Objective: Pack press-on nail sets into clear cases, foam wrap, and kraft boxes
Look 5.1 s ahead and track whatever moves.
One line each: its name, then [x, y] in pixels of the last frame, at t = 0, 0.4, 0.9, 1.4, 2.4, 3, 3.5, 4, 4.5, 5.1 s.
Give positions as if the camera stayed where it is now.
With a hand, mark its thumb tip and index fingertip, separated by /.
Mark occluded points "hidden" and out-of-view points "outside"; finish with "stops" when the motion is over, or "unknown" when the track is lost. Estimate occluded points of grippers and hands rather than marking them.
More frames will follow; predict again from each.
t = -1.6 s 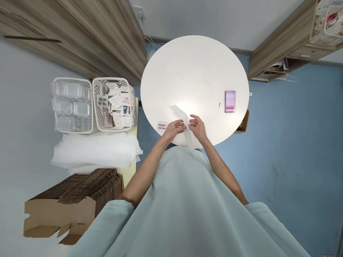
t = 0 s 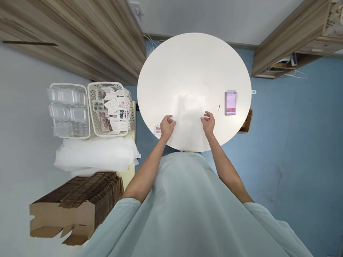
clear case with press-on nails: [158, 130] [161, 130] [186, 131] [189, 132] [187, 133] hidden hidden hidden hidden hidden
left hand: [175, 122]/[173, 116] [160, 137]/[163, 126] [180, 137]/[185, 128] [183, 138]/[187, 129] [186, 138]/[189, 129] [180, 131]/[180, 130] [180, 131]/[181, 132] [180, 131]/[179, 130] [186, 144]/[189, 133] [183, 143]/[189, 136]
right hand: [202, 117]/[204, 112] [207, 114]/[209, 109] [207, 126]/[211, 121] [202, 138]/[202, 138] [200, 135]/[201, 138] [184, 135]/[184, 137] [187, 135]/[190, 133] [190, 133]/[192, 134] [190, 133]/[191, 134] [194, 141]/[188, 135]

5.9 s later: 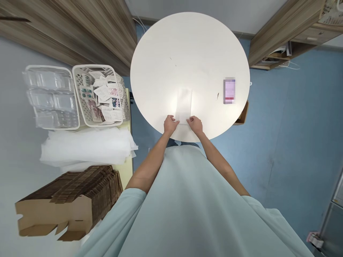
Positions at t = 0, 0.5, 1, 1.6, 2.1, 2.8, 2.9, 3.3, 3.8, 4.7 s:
white foam wrap sheet: [184, 107] [184, 106] [183, 117] [182, 111] [183, 115] [180, 120] [180, 118] [180, 122] [178, 124] [155, 122]
left hand: [179, 121]/[174, 117] [179, 119]/[184, 116] [181, 135]/[181, 124] [178, 120]/[176, 122] [179, 127]/[183, 117] [180, 122]/[178, 123] [180, 122]/[177, 123] [176, 125]/[172, 125] [175, 127]/[174, 124] [141, 136]/[141, 131]
right hand: [188, 119]/[189, 120] [185, 121]/[183, 116] [185, 133]/[184, 123] [187, 117]/[188, 114] [185, 126]/[182, 116] [185, 120]/[185, 117] [185, 118]/[184, 114] [185, 121]/[184, 120] [182, 125]/[184, 127] [164, 130]/[166, 130]

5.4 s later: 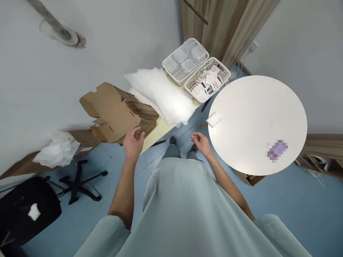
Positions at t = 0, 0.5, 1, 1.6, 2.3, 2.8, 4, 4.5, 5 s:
kraft cardboard mailer box: [110, 112] [109, 110] [108, 113] [71, 104] [233, 127] [243, 139] [236, 139] stops
left hand: [143, 133]/[140, 129] [125, 128]/[128, 127] [127, 129]/[131, 130] [56, 122]/[67, 108] [216, 143]/[229, 146] [227, 148]/[233, 151] [218, 139]/[221, 142] unknown
right hand: [192, 136]/[192, 136] [155, 132]/[155, 132] [136, 134]/[137, 135] [130, 129]/[131, 127] [251, 149]/[246, 153] [251, 155]/[246, 160] [236, 144]/[246, 138] [226, 152]/[242, 142] [227, 151]/[241, 142]

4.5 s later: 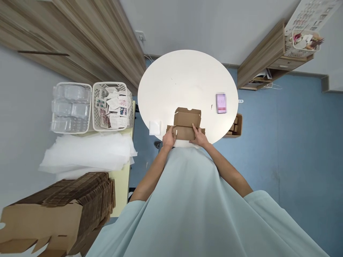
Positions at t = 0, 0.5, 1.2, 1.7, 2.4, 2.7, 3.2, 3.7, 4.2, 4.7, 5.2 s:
white foam wrap sheet: [155, 128] [155, 128] [155, 128] [155, 128] [155, 128] [155, 128] [155, 128] [155, 128] [155, 128] [159, 130] [175, 138]
right hand: [190, 142]/[193, 123] [189, 140]/[192, 124] [189, 141]/[192, 124] [189, 142]/[191, 124] [203, 134]/[202, 135] [196, 133]/[197, 134] [196, 133]/[196, 136] [195, 134]/[197, 136] [199, 136]/[200, 139] [198, 137]/[198, 139] [180, 142]/[181, 134]

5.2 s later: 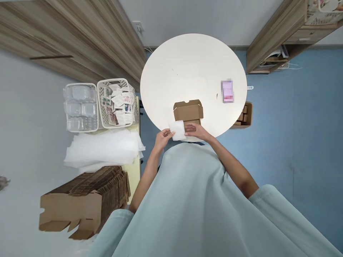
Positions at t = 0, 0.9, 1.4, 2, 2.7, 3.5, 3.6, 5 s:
white foam wrap sheet: [177, 131] [190, 125] [188, 121] [188, 121] [188, 121] hidden hidden hidden
kraft cardboard mailer box: [189, 117] [189, 117] [189, 118] [187, 114] [187, 117] [188, 121] [188, 121] [188, 127]
left hand: [175, 132]/[174, 131] [187, 127]/[186, 126] [177, 118]/[173, 114] [179, 109]/[170, 99] [177, 122]/[173, 111] [180, 132]/[177, 122] [180, 132]/[178, 123] unknown
right hand: [184, 135]/[185, 126] [194, 128]/[195, 124] [200, 115]/[203, 113] [197, 106]/[203, 97] [198, 120]/[200, 110] [200, 129]/[199, 121] [201, 129]/[200, 123] [200, 133]/[198, 135]

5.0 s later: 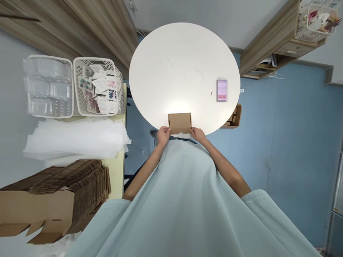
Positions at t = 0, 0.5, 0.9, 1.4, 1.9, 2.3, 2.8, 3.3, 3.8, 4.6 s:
kraft cardboard mailer box: [180, 123] [180, 122] [183, 123] [183, 121] [182, 121] [186, 128] [197, 134] [230, 142] [260, 124] [258, 112]
right hand: [192, 130]/[190, 132] [191, 129]/[190, 126] [195, 122]/[193, 123] [194, 121]/[192, 116] [193, 120]/[192, 116] [197, 130]/[195, 125] [209, 140]/[206, 132] [246, 151]/[241, 144] [274, 131]/[269, 132] [262, 116]/[262, 117]

